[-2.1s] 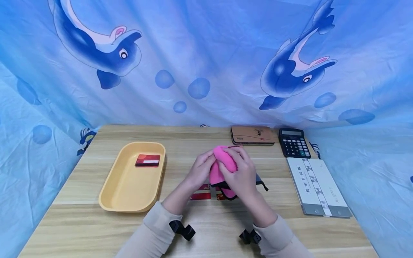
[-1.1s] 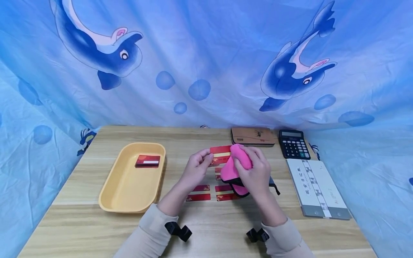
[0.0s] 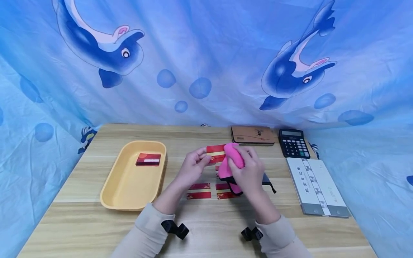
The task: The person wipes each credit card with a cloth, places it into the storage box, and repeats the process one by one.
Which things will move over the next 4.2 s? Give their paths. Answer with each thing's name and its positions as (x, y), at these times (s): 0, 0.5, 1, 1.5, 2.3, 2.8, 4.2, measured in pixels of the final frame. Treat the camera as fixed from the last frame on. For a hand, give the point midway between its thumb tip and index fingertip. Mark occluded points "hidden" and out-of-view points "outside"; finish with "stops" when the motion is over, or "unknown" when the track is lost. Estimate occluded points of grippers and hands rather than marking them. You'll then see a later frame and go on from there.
pink and gray cloth: (231, 165) (235, 166) (241, 165) (234, 165) (227, 170) (233, 167) (246, 168)
red credit card: (217, 154) (215, 148) (206, 141) (211, 147) (238, 151) (223, 155) (196, 148)
left hand: (211, 155) (204, 149) (195, 146) (199, 149) (220, 158) (213, 157) (178, 148)
right hand: (227, 152) (232, 152) (242, 149) (232, 150) (221, 156) (230, 153) (245, 151)

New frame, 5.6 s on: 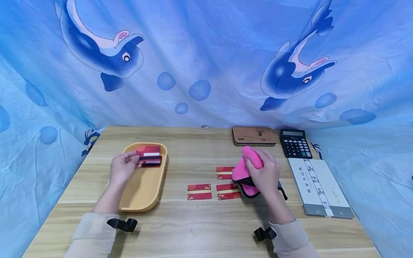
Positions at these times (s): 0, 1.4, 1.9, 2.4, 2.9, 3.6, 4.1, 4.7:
pink and gray cloth: (247, 170) (248, 170) (252, 169) (253, 169) (253, 170) stops
left hand: (132, 156) (137, 151) (170, 144) (201, 159) (214, 168) (221, 173) (220, 173) (213, 169)
right hand: (246, 153) (247, 153) (253, 153) (256, 152) (255, 153) (256, 154) (257, 156) (253, 157)

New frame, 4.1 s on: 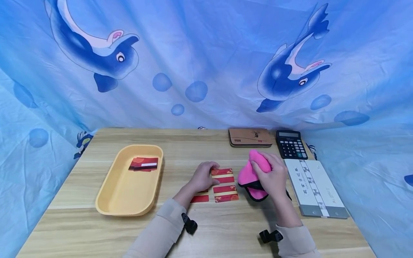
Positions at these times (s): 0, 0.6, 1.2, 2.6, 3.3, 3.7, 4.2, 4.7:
pink and gray cloth: (253, 173) (250, 174) (246, 172) (230, 163) (233, 165) (241, 169) (238, 169) (229, 166)
red credit card: (223, 176) (216, 172) (219, 154) (219, 154) (215, 151) (212, 144) (205, 146) (216, 151)
left hand: (217, 175) (210, 171) (207, 154) (209, 154) (200, 148) (201, 149) (194, 146) (205, 153)
right hand: (254, 157) (251, 159) (245, 156) (228, 149) (232, 150) (242, 151) (237, 154) (227, 150)

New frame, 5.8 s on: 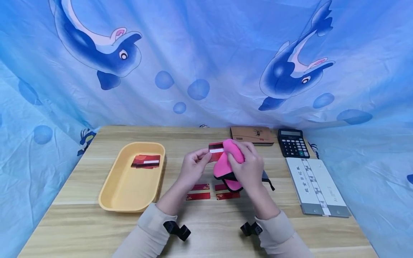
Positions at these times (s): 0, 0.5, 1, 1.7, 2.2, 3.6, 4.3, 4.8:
pink and gray cloth: (228, 163) (221, 165) (235, 163) (245, 164) (248, 164) (249, 165) (249, 166) (252, 167)
red credit card: (218, 151) (217, 151) (215, 150) (181, 140) (154, 139) (146, 160) stops
left hand: (210, 153) (212, 154) (200, 150) (167, 142) (140, 143) (131, 157) (130, 148) (157, 148)
right hand: (226, 147) (216, 152) (232, 147) (243, 147) (248, 147) (250, 149) (249, 149) (253, 151)

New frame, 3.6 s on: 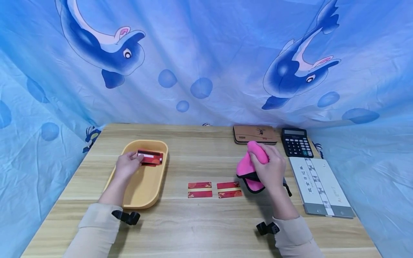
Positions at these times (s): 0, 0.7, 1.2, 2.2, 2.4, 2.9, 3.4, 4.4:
pink and gray cloth: (251, 164) (251, 165) (254, 166) (260, 179) (260, 181) (261, 183) (260, 183) (248, 173)
red credit card: (200, 190) (200, 190) (200, 190) (200, 190) (200, 190) (200, 189) (199, 187) (206, 155)
left hand: (135, 155) (134, 146) (160, 147) (193, 183) (193, 186) (192, 187) (192, 189) (196, 154)
right hand: (252, 149) (252, 149) (255, 150) (261, 162) (262, 164) (263, 167) (262, 167) (246, 156)

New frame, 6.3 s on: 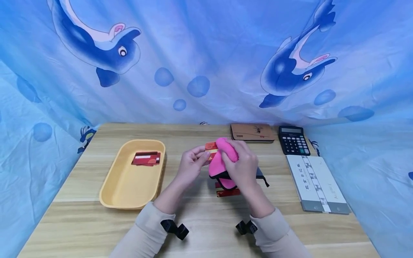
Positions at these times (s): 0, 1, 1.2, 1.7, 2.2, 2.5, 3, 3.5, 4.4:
pink and gray cloth: (223, 161) (241, 159) (241, 159) (240, 159) (233, 162) (228, 160) (220, 161) (225, 159) (218, 161)
red credit card: (213, 150) (210, 148) (211, 145) (207, 142) (211, 144) (214, 147) (228, 140) (214, 149) (209, 148)
left hand: (208, 151) (199, 145) (197, 144) (198, 145) (201, 146) (205, 146) (211, 151) (205, 149) (205, 149)
right hand: (221, 146) (242, 142) (243, 141) (241, 142) (230, 146) (225, 145) (214, 148) (223, 145) (215, 148)

